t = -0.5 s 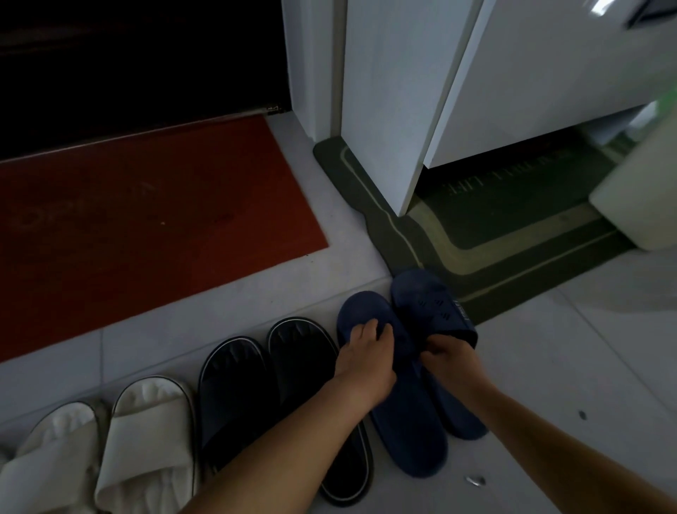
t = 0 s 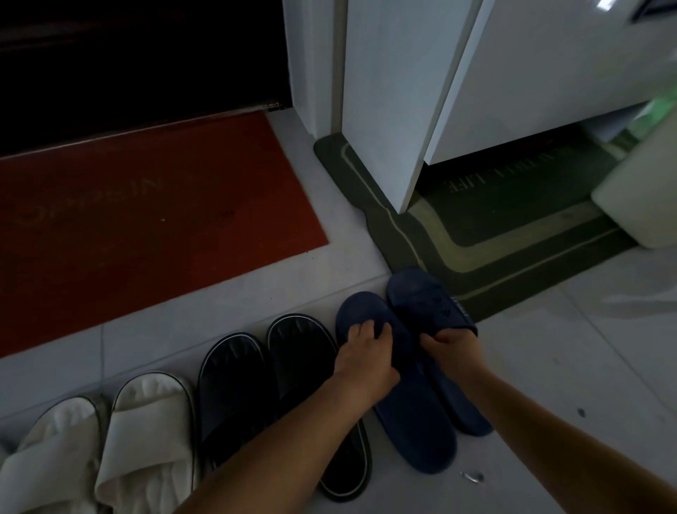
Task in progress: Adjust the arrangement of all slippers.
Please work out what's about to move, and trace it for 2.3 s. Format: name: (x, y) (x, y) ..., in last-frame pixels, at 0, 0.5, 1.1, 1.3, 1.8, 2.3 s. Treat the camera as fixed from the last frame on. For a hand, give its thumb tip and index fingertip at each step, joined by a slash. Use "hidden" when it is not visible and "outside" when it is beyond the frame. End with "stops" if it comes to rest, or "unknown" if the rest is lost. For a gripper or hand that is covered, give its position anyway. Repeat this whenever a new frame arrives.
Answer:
navy blue slipper (left foot): (396, 382) (396, 381) (376, 372) stops
navy blue slipper (right foot): (441, 348) (443, 349) (427, 341) (427, 341) (427, 341) hidden
left hand: (390, 365)/(385, 317) (388, 367)/(385, 317) (311, 396)/(275, 320) (261, 426)/(234, 346) (162, 472)/(152, 373) (63, 507)/(59, 427)
right hand: (421, 338)/(440, 355) (419, 340)/(432, 355) (349, 354)/(366, 354) (311, 414)/(284, 341) (215, 445)/(219, 355) (151, 464)/(106, 428)

